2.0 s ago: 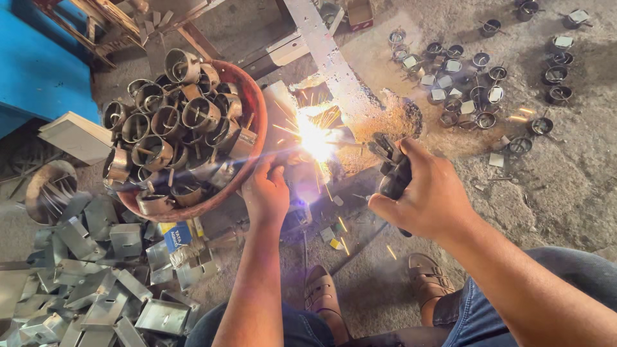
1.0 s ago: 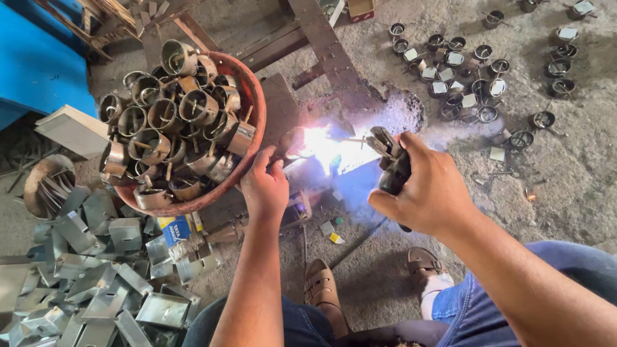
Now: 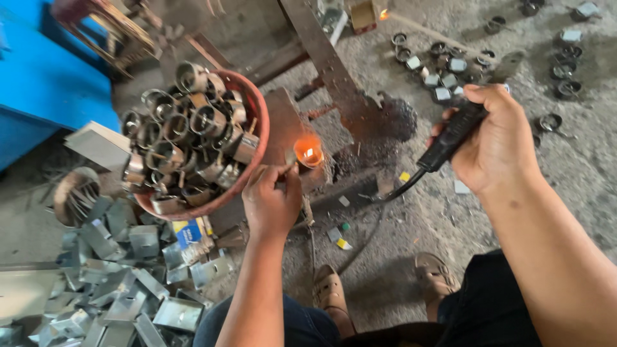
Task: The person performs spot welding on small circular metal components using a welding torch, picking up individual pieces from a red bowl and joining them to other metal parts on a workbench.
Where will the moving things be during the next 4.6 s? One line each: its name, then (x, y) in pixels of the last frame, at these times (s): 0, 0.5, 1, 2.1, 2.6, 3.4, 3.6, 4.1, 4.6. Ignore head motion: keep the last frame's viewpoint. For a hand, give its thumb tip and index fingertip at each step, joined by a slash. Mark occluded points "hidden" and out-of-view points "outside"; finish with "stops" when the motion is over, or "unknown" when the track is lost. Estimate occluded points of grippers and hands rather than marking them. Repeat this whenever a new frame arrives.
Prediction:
black welding electrode holder: (465, 123) (487, 112) hidden (423, 153) (403, 152) (393, 166) (390, 166) (385, 168) (385, 164)
metal ring with pin: (308, 150) (425, 61) hidden hidden hidden hidden hidden hidden hidden
metal ring with pin: (135, 170) (135, 170) hidden (211, 187) (297, 161) (297, 158) (297, 158) (297, 163) hidden
left hand: (293, 167)/(291, 168) (333, 97)/(309, 78) (130, 207)/(139, 216) (218, 206)/(212, 210) (288, 177)/(281, 177) (282, 176)/(279, 166) (282, 176)/(278, 165) (275, 177)/(279, 166) (280, 174)/(276, 163)
right hand: (473, 90)/(468, 97) (497, 77)/(509, 70) unknown

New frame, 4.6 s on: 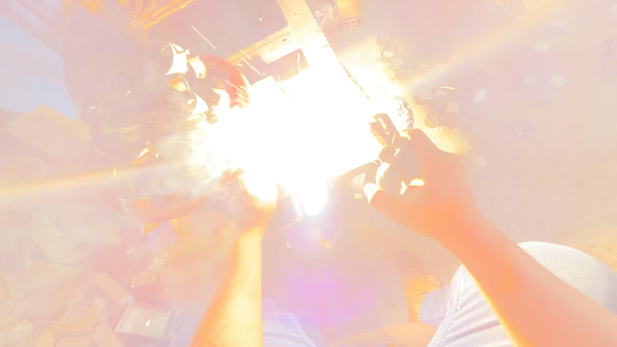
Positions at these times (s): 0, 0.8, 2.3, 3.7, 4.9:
black welding electrode holder: (393, 158) (390, 162) (445, 131) hidden (414, 142)
metal ring with pin: hidden hidden (292, 151) hidden (510, 46)
metal ring with pin: hidden hidden hidden (134, 152) (294, 161)
left hand: (275, 167)/(271, 156) (276, 167)/(276, 157) (274, 171)/(274, 169) (141, 157)/(124, 154) (282, 178)/(275, 170)
right hand: (372, 191)/(392, 160) (371, 193)/(389, 165) (407, 142)/(434, 116) (387, 128)/(407, 97) (388, 161)/(414, 133)

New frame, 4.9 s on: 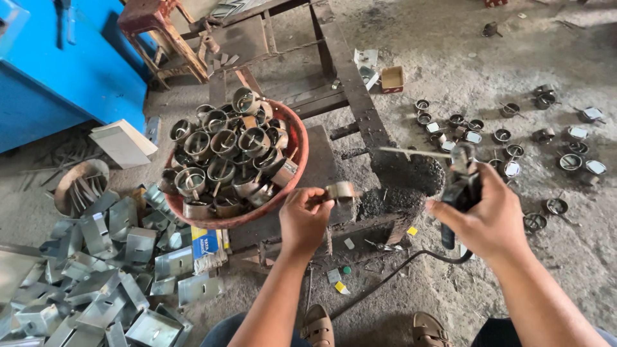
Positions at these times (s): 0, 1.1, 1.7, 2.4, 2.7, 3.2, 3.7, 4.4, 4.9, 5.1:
black welding electrode holder: (460, 191) (424, 211) (449, 201) (424, 206) (432, 202) (438, 205) (434, 201) (424, 205) (450, 195) (486, 182)
metal ring with pin: (340, 192) (349, 172) (349, 170) (350, 171) (349, 172) (346, 172) (346, 169) (347, 174) (339, 182) (325, 233)
left hand: (327, 206)/(322, 197) (314, 191)/(313, 178) (315, 190)/(314, 175) (314, 188)/(315, 175) (314, 189)/(316, 176) (316, 189)/(315, 174) (317, 188)/(315, 171) (317, 190)/(318, 176) (317, 196)/(316, 185) (318, 208)/(327, 190)
right hand: (433, 205)/(459, 183) (403, 232)/(420, 194) (423, 205)/(434, 190) (404, 229)/(422, 187) (410, 217)/(423, 198) (417, 211)/(425, 194) (408, 218)/(429, 193) (402, 227)/(422, 204) (419, 195)/(447, 174) (448, 180)/(480, 169)

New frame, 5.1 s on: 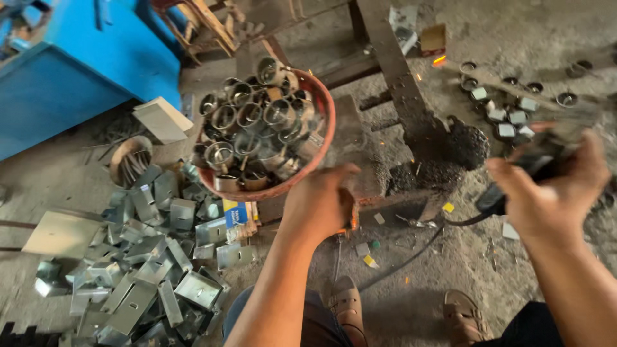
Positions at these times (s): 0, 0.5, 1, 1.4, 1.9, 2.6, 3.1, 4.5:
black welding electrode holder: (535, 164) (572, 166) (579, 160) (575, 160) (542, 163) (478, 187) (473, 191) (472, 195)
metal ring with pin: (349, 218) (599, 80) stops
metal ring with pin: (279, 114) (279, 114) (291, 137) (302, 157) (358, 180) (362, 174) (359, 170) (356, 169)
left hand: (341, 187)/(351, 169) (322, 122)/(305, 113) (277, 131)/(273, 127) (299, 182)/(300, 172) (340, 188)/(339, 172) (353, 187)/(348, 189) (344, 183)/(344, 175) (344, 183)/(343, 174)
right hand: (489, 161)/(528, 148) (580, 149)/(577, 152) (541, 156)/(589, 139) (530, 153)/(586, 135) (494, 167)/(535, 140) (451, 205)/(476, 180) (452, 219)/(477, 200) (452, 221)/(472, 174)

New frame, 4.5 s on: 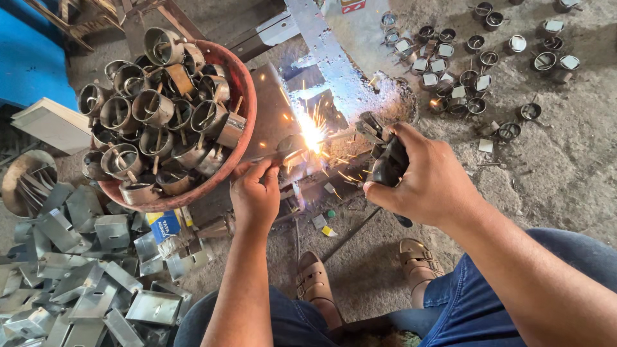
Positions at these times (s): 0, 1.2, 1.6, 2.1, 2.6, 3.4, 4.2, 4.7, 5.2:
black welding electrode holder: (388, 156) (429, 129) (452, 112) (473, 108) (464, 113) (478, 106) (426, 128) (405, 139) (402, 148)
metal ring with pin: (293, 150) (295, 148) (297, 160) (432, 6) (436, 69) hidden hidden hidden hidden
metal ring with pin: (163, 46) (163, 46) (163, 46) (163, 46) (163, 46) (172, 77) (288, 148) (294, 151) (296, 147)
left hand: (275, 169)/(271, 160) (277, 170)/(269, 168) (273, 176)/(270, 181) (290, 104)/(284, 104) (145, 117)/(134, 112) (164, 82)/(157, 78) (280, 164)/(275, 162) (275, 168)/(273, 161) (276, 165)/(274, 156)
right hand: (373, 187)/(385, 136) (392, 142)/(416, 111) (450, 74)/(455, 69) (483, 79)/(479, 79) (486, 81)/(474, 88) (473, 88)/(493, 66) (402, 121)/(426, 90) (382, 176)/(405, 144) (377, 181)/(399, 138)

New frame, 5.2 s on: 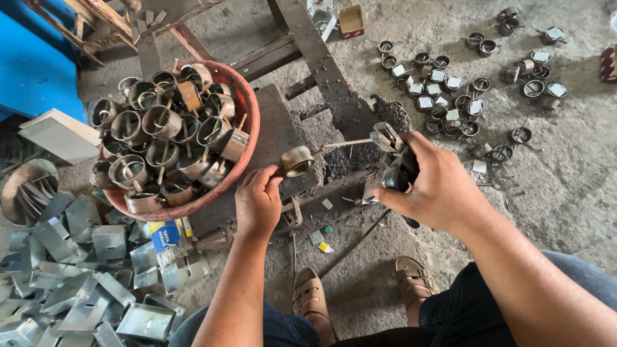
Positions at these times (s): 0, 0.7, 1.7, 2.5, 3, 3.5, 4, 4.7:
black welding electrode holder: (399, 164) (381, 173) (381, 171) (383, 170) (377, 172) (378, 172) (458, 129) (481, 117)
metal ring with pin: (297, 160) hidden (295, 160) (296, 158) (295, 160) (294, 160) (298, 156) (452, 45)
left hand: (277, 177)/(275, 168) (277, 176)/(278, 169) (276, 174)/(278, 163) (277, 175)/(273, 164) (278, 175)/(277, 162) (280, 174)/(279, 164) (279, 175)/(274, 176) (262, 117)/(254, 110)
right hand: (375, 194)/(396, 154) (364, 201)/(373, 152) (362, 196)/(384, 157) (369, 198)/(386, 172) (361, 200)/(377, 166) (361, 199)/(378, 164) (488, 85)/(467, 100) (507, 98)/(489, 102)

